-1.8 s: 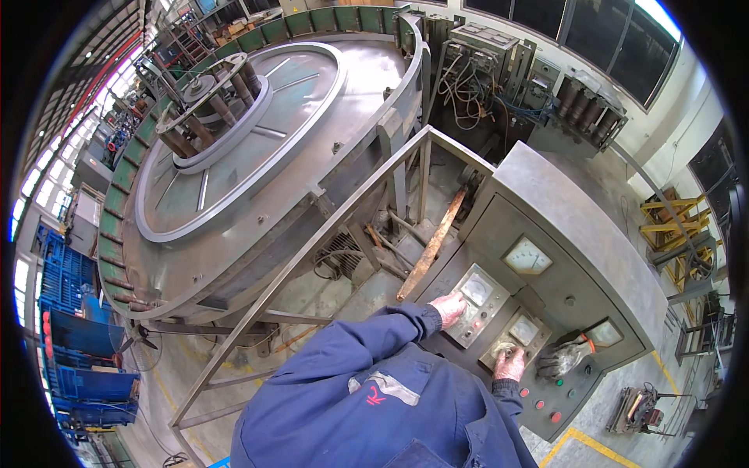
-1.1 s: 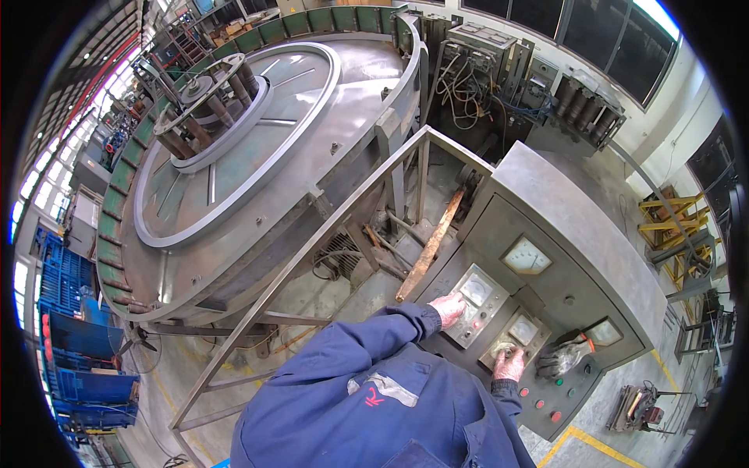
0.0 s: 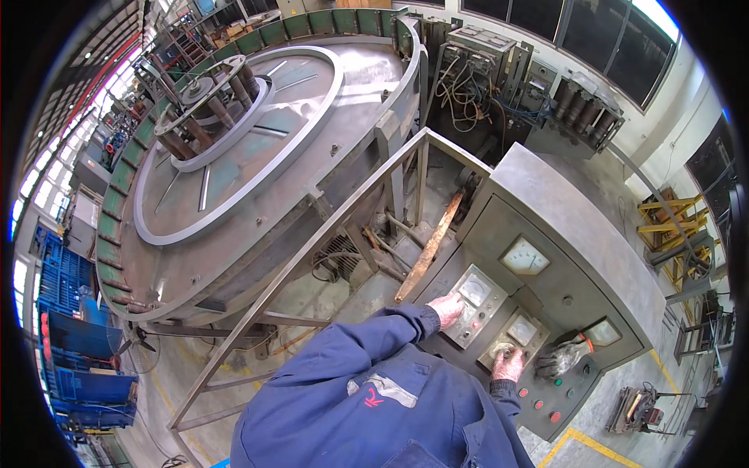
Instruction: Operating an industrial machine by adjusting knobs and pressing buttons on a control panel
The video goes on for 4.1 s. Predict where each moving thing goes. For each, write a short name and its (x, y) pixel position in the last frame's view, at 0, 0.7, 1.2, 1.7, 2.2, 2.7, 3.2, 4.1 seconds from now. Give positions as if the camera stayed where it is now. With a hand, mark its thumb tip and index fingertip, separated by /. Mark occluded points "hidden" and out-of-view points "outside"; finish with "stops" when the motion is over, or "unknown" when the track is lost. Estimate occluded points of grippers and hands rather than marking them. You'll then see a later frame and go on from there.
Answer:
left hand: (453, 318)/(459, 309) (452, 318)/(458, 309) (453, 316)/(458, 309) (453, 319)/(459, 310) (436, 298)/(438, 286) (440, 312)/(443, 299) (452, 320)/(455, 307) (452, 322)/(454, 309)
right hand: (502, 352)/(513, 350) (501, 354)/(512, 350) (501, 353)/(512, 350) (500, 356)/(513, 352) (497, 364)/(510, 361) (490, 378)/(493, 385) (486, 367)/(494, 369) (486, 367)/(496, 367)

